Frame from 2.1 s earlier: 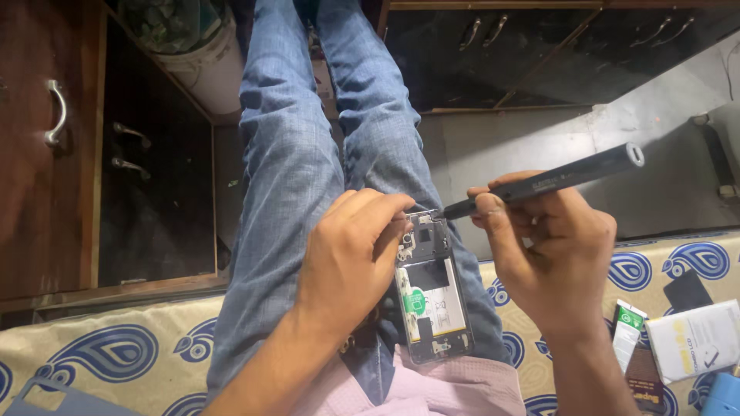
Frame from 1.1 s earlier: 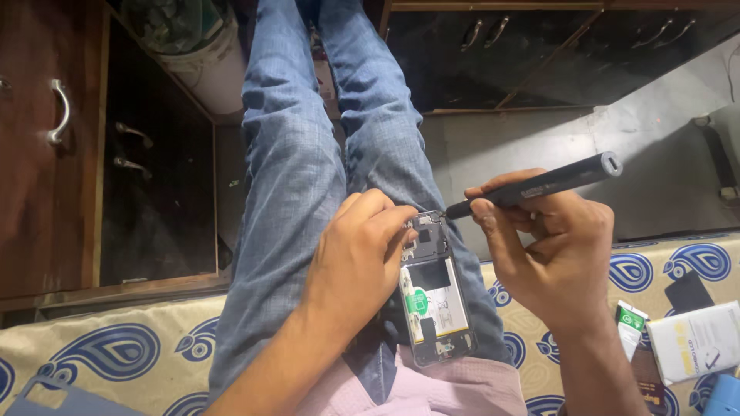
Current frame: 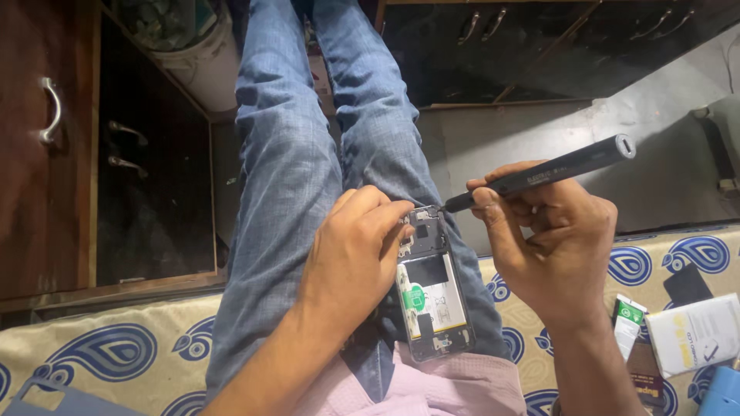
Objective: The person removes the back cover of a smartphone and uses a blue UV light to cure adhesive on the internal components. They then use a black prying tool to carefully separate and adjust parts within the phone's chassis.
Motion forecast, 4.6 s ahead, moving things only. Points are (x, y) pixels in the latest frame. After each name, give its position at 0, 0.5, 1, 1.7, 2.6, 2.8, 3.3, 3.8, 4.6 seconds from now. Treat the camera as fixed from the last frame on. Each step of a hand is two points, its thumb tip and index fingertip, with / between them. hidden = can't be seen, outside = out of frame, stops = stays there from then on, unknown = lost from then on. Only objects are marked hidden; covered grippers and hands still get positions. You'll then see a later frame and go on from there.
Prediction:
black pen-shaped electric screwdriver: (539, 176) (544, 178) (544, 180) (559, 183) (553, 192) (527, 192) (518, 189) (513, 190) (490, 177)
left hand: (408, 231)/(409, 209) (410, 231)/(411, 207) (409, 227)/(412, 205) (411, 227)/(414, 204) (373, 206)/(376, 201) (379, 209)/(383, 206) stops
right hand: (484, 194)/(492, 181) (488, 194)/(496, 181) (489, 195)/(499, 181) (498, 198)/(509, 182) (491, 202)/(502, 187) (471, 206)/(478, 189) (463, 203)/(470, 188) (458, 205)/(464, 189) (442, 196)/(447, 183)

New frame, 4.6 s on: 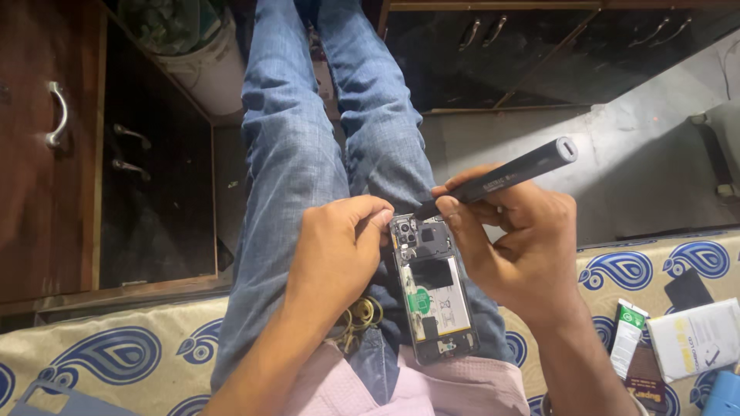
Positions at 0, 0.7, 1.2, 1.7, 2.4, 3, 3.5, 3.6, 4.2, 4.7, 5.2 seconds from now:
black pen-shaped electric screwdriver: (495, 181) (506, 181) (508, 186) (512, 189) (534, 189) (489, 201) (482, 197) (484, 197) (490, 195) stops
right hand: (447, 200)/(452, 188) (455, 199)/(458, 189) (457, 202)/(461, 188) (459, 206)/(466, 190) (475, 203)/(485, 187) (437, 215)/(442, 200) (433, 211)/(434, 197) (434, 210)/(437, 197) (438, 209)/(443, 195) stops

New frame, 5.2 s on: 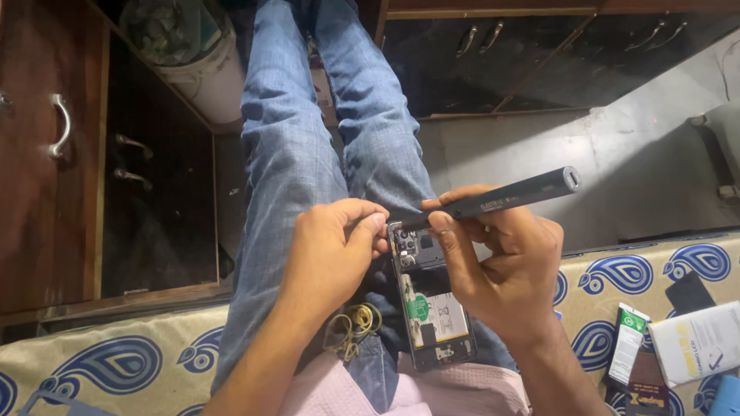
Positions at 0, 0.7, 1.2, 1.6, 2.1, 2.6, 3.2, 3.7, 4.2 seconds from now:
black pen-shaped electric screwdriver: (490, 202) (499, 204) (520, 239) (511, 248) (498, 261) (470, 272) (485, 257) (478, 260) (484, 255)
right hand: (439, 217)/(443, 201) (445, 217)/(452, 197) (463, 250)/(473, 229) (461, 258)/(468, 237) (445, 265)/(449, 249) (425, 276)/(426, 261) (438, 267)/(438, 251) stops

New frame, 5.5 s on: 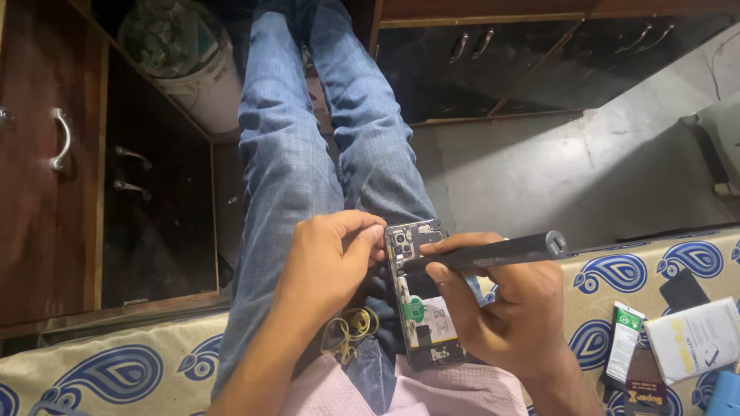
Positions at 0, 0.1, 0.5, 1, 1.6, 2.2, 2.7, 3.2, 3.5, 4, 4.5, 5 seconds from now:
black pen-shaped electric screwdriver: (483, 255) (487, 255) (549, 248) (393, 272) (377, 278) (462, 244) (523, 213) (518, 265) (519, 253) (512, 250) stops
left hand: (374, 228)/(383, 228) (372, 227)/(381, 224) (379, 234)/(386, 230) (376, 235)/(378, 231) (375, 236)/(382, 234) (407, 247)/(420, 239) (397, 233)/(406, 237) (397, 234)/(396, 227) (400, 237)/(403, 227) (396, 231)/(400, 226) stops
right hand: (436, 265)/(436, 250) (438, 265)/(440, 250) (483, 263)/(484, 242) (407, 282)/(390, 223) (405, 277)/(389, 236) (436, 253)/(459, 216) (482, 235)/(490, 215) (475, 266)/(473, 246) (471, 258)/(477, 247) (464, 255)/(470, 248) stops

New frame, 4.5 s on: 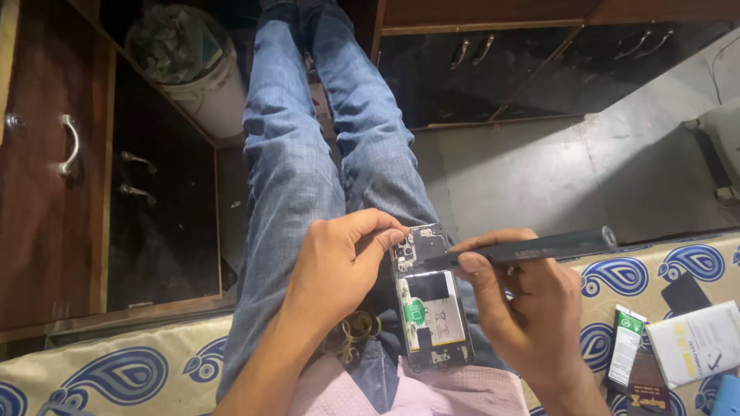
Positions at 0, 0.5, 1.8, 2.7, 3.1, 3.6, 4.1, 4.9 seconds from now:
black pen-shaped electric screwdriver: (518, 251) (514, 251) (473, 243) (470, 235) (472, 241) (489, 238) (539, 229) (398, 277)
right hand: (468, 256)/(470, 249) (465, 258)/(468, 249) (425, 261)/(430, 250) (426, 260)/(434, 253) (429, 263)/(434, 254) (437, 258)/(442, 250) (475, 241)/(469, 231) (419, 281)/(395, 230)

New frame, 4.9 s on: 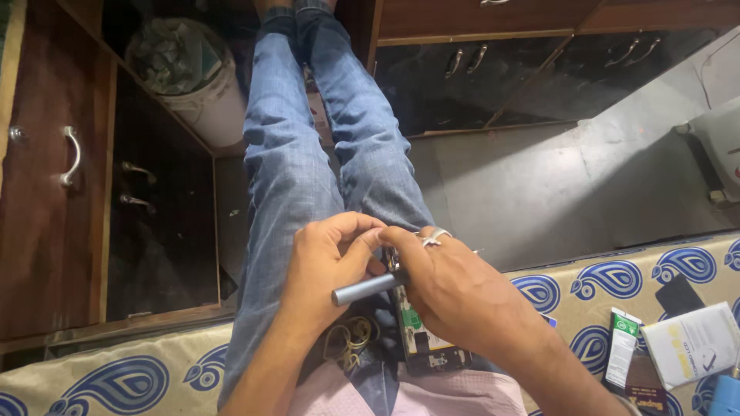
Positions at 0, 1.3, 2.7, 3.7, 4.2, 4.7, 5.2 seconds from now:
black pen-shaped electric screwdriver: (393, 280) (391, 304) (602, 246) (546, 240) (542, 244) (540, 241) (520, 235)
left hand: (379, 231)/(386, 233) (386, 238)/(394, 240) (384, 236)/(392, 238) (406, 282)/(415, 272) (403, 283)/(417, 269) stops
right hand: (413, 283)/(389, 233) (405, 286)/(385, 256) (560, 233)/(524, 229) (497, 249)/(503, 235) (506, 248)/(496, 235) (494, 251)/(497, 236) (476, 245)/(478, 232)

